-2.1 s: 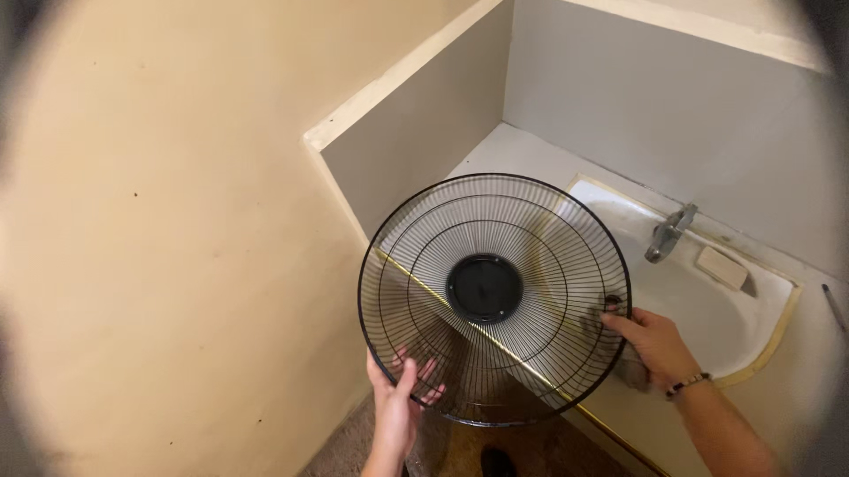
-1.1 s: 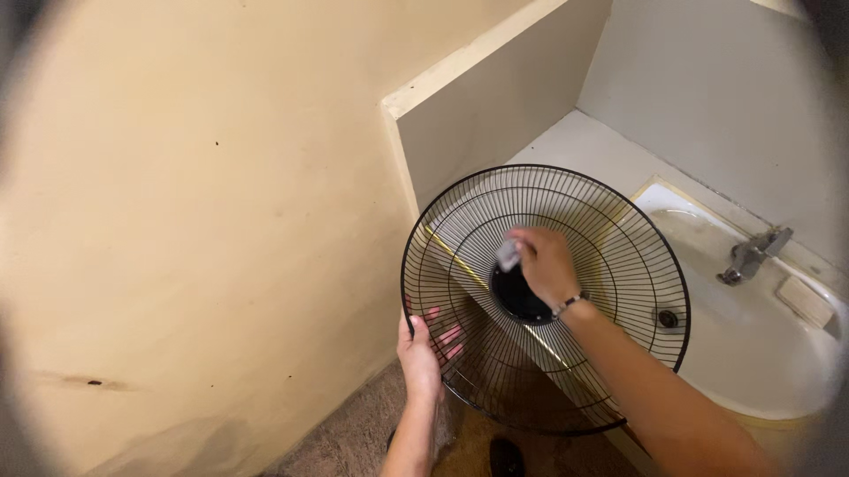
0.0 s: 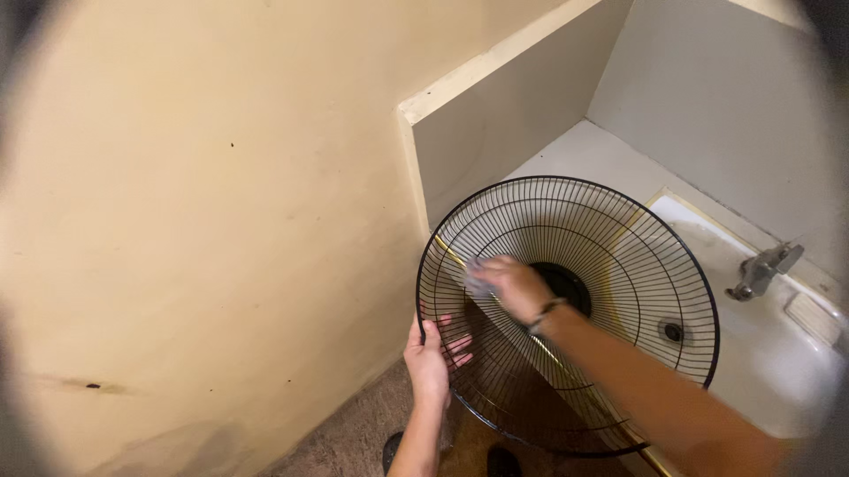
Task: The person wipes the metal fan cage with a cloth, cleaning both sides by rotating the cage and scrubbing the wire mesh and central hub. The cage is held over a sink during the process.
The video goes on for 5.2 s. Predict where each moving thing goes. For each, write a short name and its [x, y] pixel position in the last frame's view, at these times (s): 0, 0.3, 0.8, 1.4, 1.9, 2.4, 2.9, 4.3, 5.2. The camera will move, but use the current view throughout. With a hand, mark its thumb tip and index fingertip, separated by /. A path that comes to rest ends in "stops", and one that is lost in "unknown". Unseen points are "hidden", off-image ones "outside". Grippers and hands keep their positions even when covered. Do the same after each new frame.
black wire fan cage: [560, 305] [554, 309] [557, 302] [560, 300] [555, 289] [559, 284] stops
small grey cloth: [479, 276] [499, 271] [466, 290] [442, 303] [484, 293] [472, 314] [508, 279] [482, 308] [513, 280]
left hand: [428, 322]/[434, 308] [423, 311]/[443, 312] [427, 321]/[434, 308] [420, 314]/[433, 301] [428, 314]/[440, 304] [440, 311]/[443, 298] [453, 333]/[444, 320] [434, 324]/[446, 311] [427, 294]/[411, 290]
right hand: [481, 276]/[468, 274] [493, 262]/[484, 256] [478, 299]/[450, 294] [451, 329]/[436, 309] [498, 308]/[482, 289] [491, 336]/[470, 315] [514, 295]/[494, 265] [507, 327]/[484, 320] [536, 300]/[513, 286]

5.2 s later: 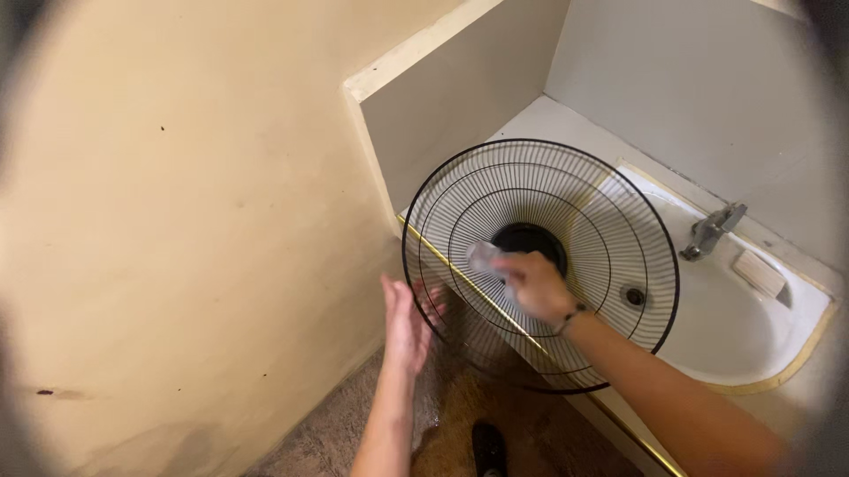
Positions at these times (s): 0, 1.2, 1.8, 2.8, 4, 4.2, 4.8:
black wire fan cage: [533, 261] [537, 258] [542, 258] [546, 261] [545, 259] [550, 267] [543, 265]
small grey cloth: [486, 260] [454, 290] [482, 271] [484, 279] [453, 300] [485, 277] [446, 293]
left hand: [399, 278]/[385, 276] [417, 295]/[416, 278] [432, 313]/[425, 311] [417, 288]/[432, 277] [422, 305]/[425, 286] [412, 293]/[406, 282] [413, 313]/[431, 298]
right hand: [508, 278]/[486, 266] [465, 312]/[448, 302] [477, 299]/[472, 271] [483, 279]/[472, 276] [469, 316]/[444, 301] [497, 289]/[476, 269] [453, 313]/[436, 294]

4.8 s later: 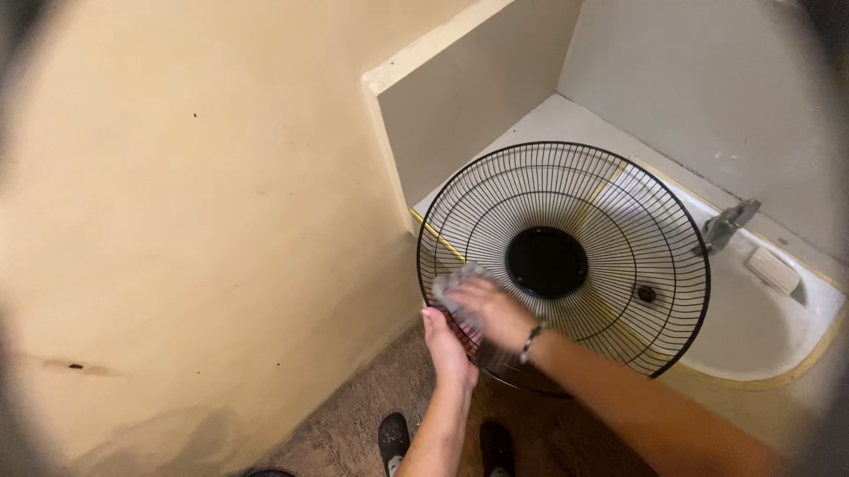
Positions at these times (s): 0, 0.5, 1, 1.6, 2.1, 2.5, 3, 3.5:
black wire fan cage: [552, 264] [555, 267] [556, 275] [556, 277] [561, 280] [558, 279] [583, 256] [561, 270]
small grey cloth: [455, 290] [457, 291] [481, 274] [479, 284] [498, 296] [455, 301] [492, 293] [515, 288]
left hand: [423, 310]/[440, 296] [424, 300]/[433, 286] [440, 328]/[439, 314] [434, 314]/[437, 297] [431, 306]/[440, 291] [409, 288]/[438, 285] [410, 295]/[418, 300] [442, 295]/[462, 294]
right hand: [462, 310]/[445, 290] [467, 314]/[446, 303] [479, 304]/[475, 277] [484, 307]/[470, 291] [511, 313]/[492, 302] [465, 319]/[448, 310] [506, 301]/[485, 294] [526, 299]/[510, 286]

